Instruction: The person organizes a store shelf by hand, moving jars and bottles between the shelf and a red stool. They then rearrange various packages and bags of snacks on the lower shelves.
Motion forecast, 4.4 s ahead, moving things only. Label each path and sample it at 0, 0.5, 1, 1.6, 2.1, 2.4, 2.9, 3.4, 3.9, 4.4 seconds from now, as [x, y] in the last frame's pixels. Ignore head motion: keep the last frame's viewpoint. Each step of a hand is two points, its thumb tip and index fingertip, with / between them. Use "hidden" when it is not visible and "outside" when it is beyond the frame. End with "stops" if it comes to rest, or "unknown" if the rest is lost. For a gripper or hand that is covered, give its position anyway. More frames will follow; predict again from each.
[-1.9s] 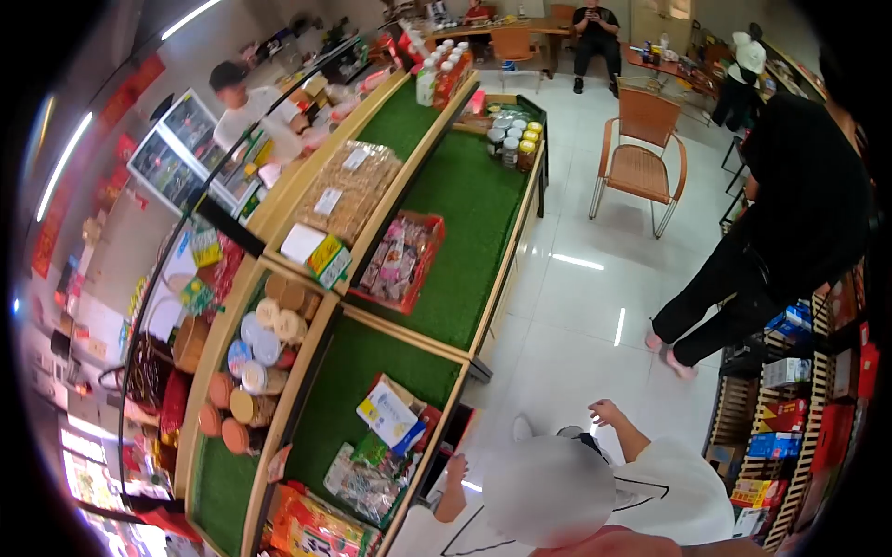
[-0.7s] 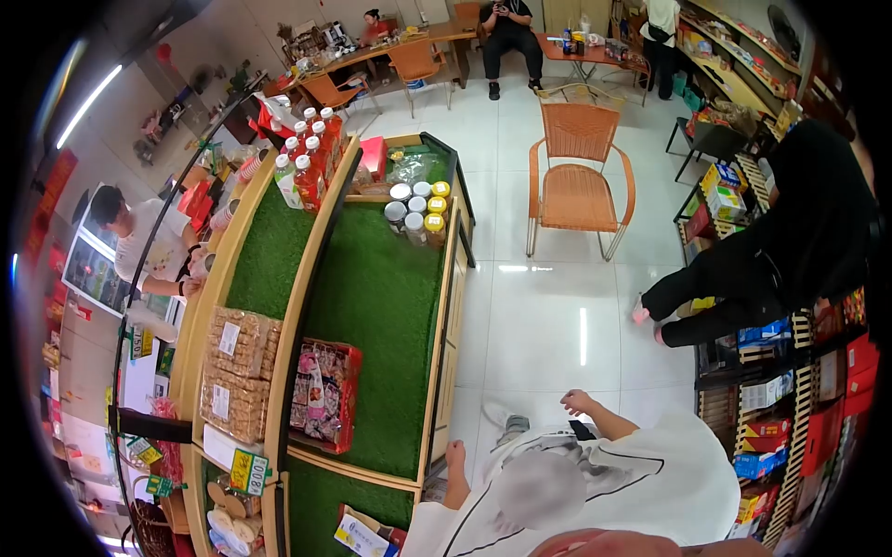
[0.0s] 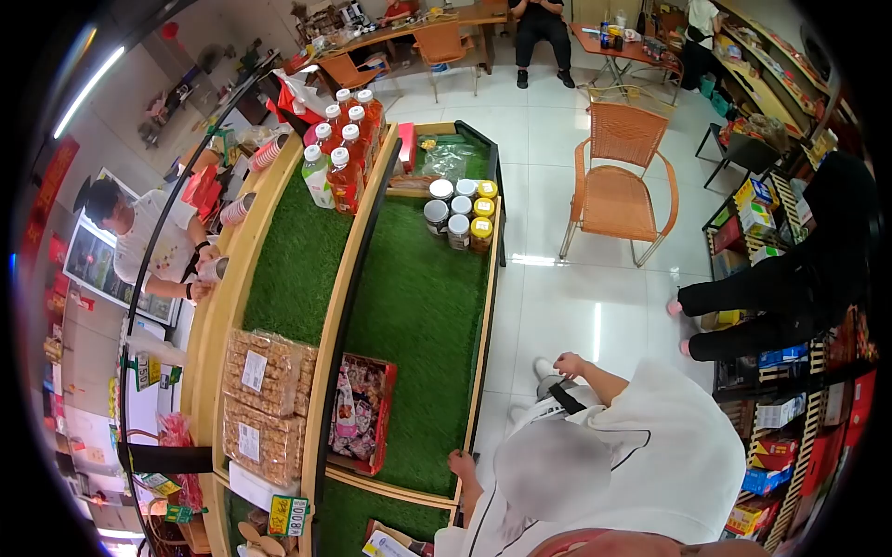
left hand: [462, 448]/[457, 449] [479, 393]/[467, 395] [479, 371]/[470, 372] [470, 374]/[467, 372] [471, 374]/[464, 371] [472, 377]/[466, 373] [469, 373]/[465, 370] [467, 380]/[460, 375] [474, 381]/[463, 377] [477, 380]/[469, 384]
right hand: [553, 367]/[555, 367] [550, 319]/[552, 321] [562, 296]/[565, 298] [546, 314]/[548, 313] [536, 318]/[538, 318] [540, 320]/[542, 321] [547, 323]/[551, 322] stops

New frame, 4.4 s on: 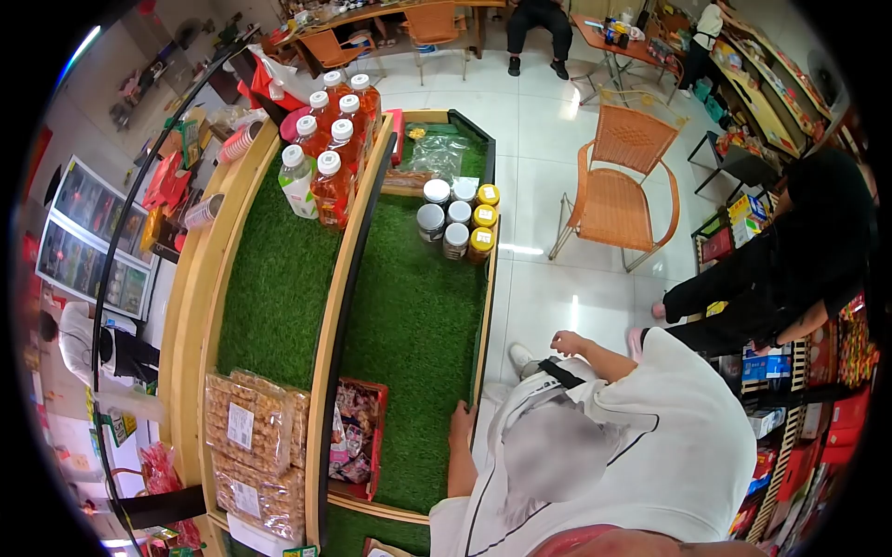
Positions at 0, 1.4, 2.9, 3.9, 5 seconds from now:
left hand: [475, 405]/[467, 407] [476, 413]/[476, 415] [540, 426]/[541, 431] [572, 418]/[569, 421] [465, 259]/[455, 261]
right hand: [551, 347]/[553, 344] [552, 348]/[554, 346] [539, 278]/[539, 280] [543, 283]/[542, 283] [486, 205]/[492, 209]

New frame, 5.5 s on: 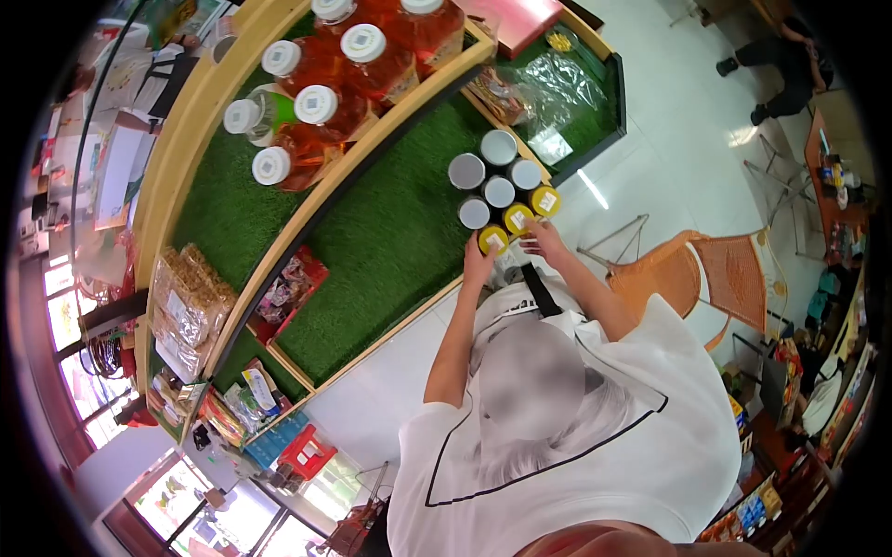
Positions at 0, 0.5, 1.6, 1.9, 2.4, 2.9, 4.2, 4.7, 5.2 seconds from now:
left hand: [496, 245]/[476, 229] [497, 245]/[476, 229] [496, 245]/[477, 230] [496, 245]/[477, 229] [496, 244]/[477, 230] [495, 244]/[475, 231] [290, 156]/[257, 137] [280, 185]/[261, 159] [310, 169]/[275, 154]
right hand: [526, 218]/[527, 227] [515, 219]/[524, 224] [516, 218]/[523, 224] [516, 219]/[522, 224] [516, 220]/[522, 224] [516, 219]/[523, 224] [295, 190]/[294, 149] [304, 208]/[297, 140] [422, 24]/outside

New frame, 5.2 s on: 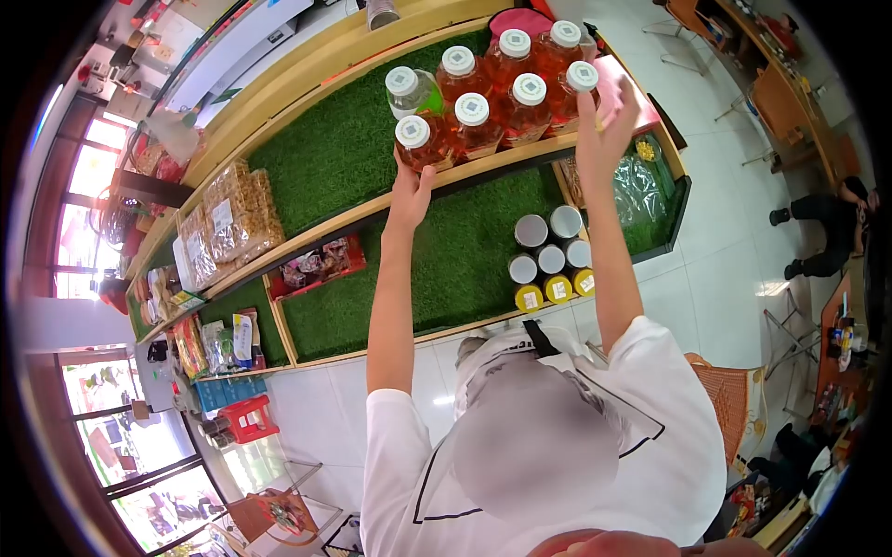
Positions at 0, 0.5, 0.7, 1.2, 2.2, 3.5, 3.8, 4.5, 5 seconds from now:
left hand: [435, 162]/[403, 135] [444, 165]/[402, 136] [440, 165]/[396, 136] [419, 226]/[379, 193] [393, 463]/[400, 461] [232, 359]/[228, 356] [237, 369]/[233, 364] [263, 422]/[266, 420] [269, 446]/[275, 446]
right hand: [578, 98]/[613, 82] [555, 95]/[591, 78] [549, 101]/[590, 79] [524, 164]/[568, 142] [397, 351]/[402, 330] [248, 350]/[262, 348] [243, 349]/[260, 350] [295, 390]/[305, 388] [275, 397]/[282, 393]

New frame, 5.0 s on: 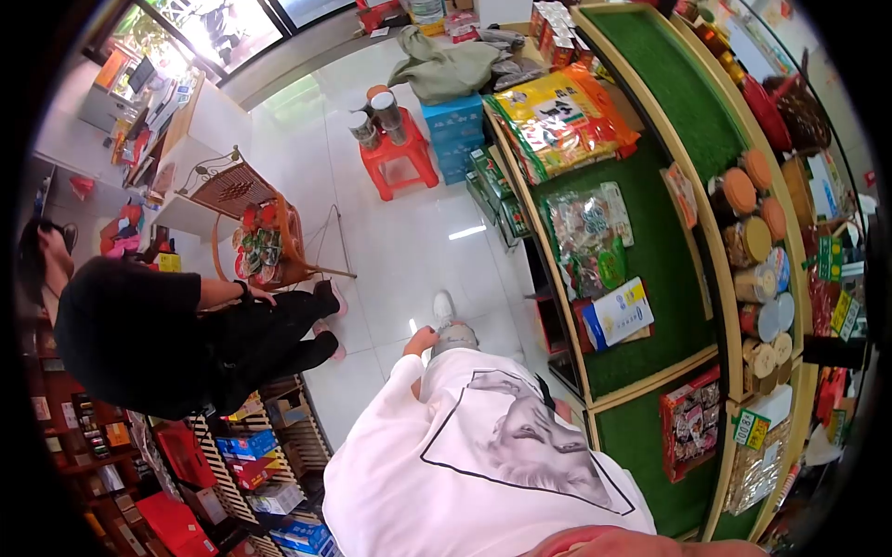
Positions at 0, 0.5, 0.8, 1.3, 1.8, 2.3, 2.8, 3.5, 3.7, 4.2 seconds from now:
clear jar with white lid: [387, 113] [387, 113] [387, 113] [387, 113] [383, 116] [383, 116] [381, 114] [411, 140] [427, 175] [449, 214]
left hand: [438, 334]/[434, 331] [378, 279]/[380, 284] [376, 212]/[378, 217] [366, 104]/[366, 105] [429, 54]/[430, 55] [440, 41]/[441, 42] [440, 44]/[440, 45] [406, 131]/[414, 125] [408, 166]/[426, 158] [434, 196]/[463, 196]
right hand: [554, 394]/[553, 393] [486, 272]/[488, 276] [492, 268]/[494, 278] [435, 134]/[437, 141] [388, 89]/[398, 95] [382, 103]/[393, 105] [376, 96]/[386, 96] [387, 133]/[423, 140] [395, 166]/[433, 183] [423, 212]/[458, 231]

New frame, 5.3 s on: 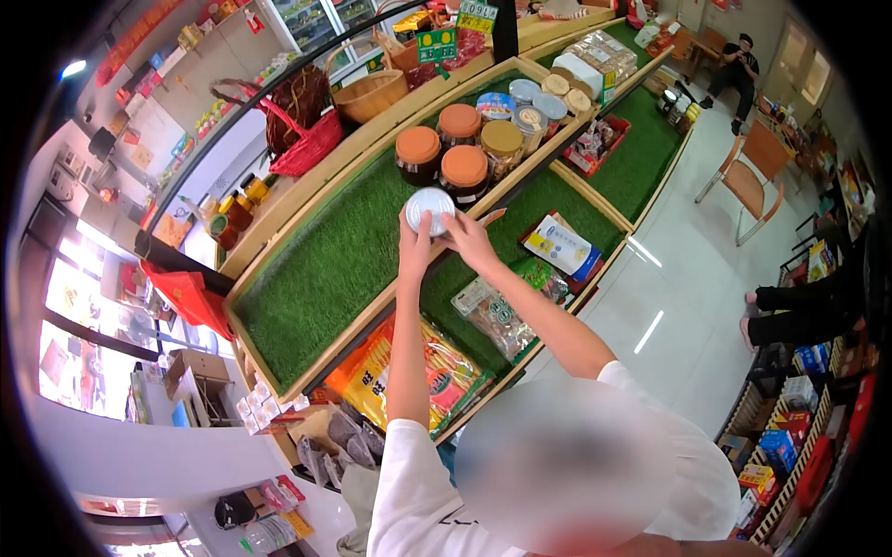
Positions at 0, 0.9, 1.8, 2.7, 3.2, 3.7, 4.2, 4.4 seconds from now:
clear jar with white lid: [429, 214] [433, 195] stops
clear jar with orange lid: [444, 553] [444, 553] [444, 553] [444, 553] [440, 554] [471, 523] [603, 414] [644, 384]
left hand: [422, 210]/[416, 201] [527, 373]/[517, 360] [538, 502]/[530, 497] outside outside [474, 533]/[463, 539] [617, 438]/[605, 431] [650, 415]/[652, 398]
right hand: [444, 212]/[438, 208] [596, 386]/[594, 390] [614, 390]/[613, 389] [442, 550]/[440, 541] [440, 554]/[435, 542] [481, 525]/[482, 506] [611, 427]/[617, 409] [649, 399]/[654, 379]

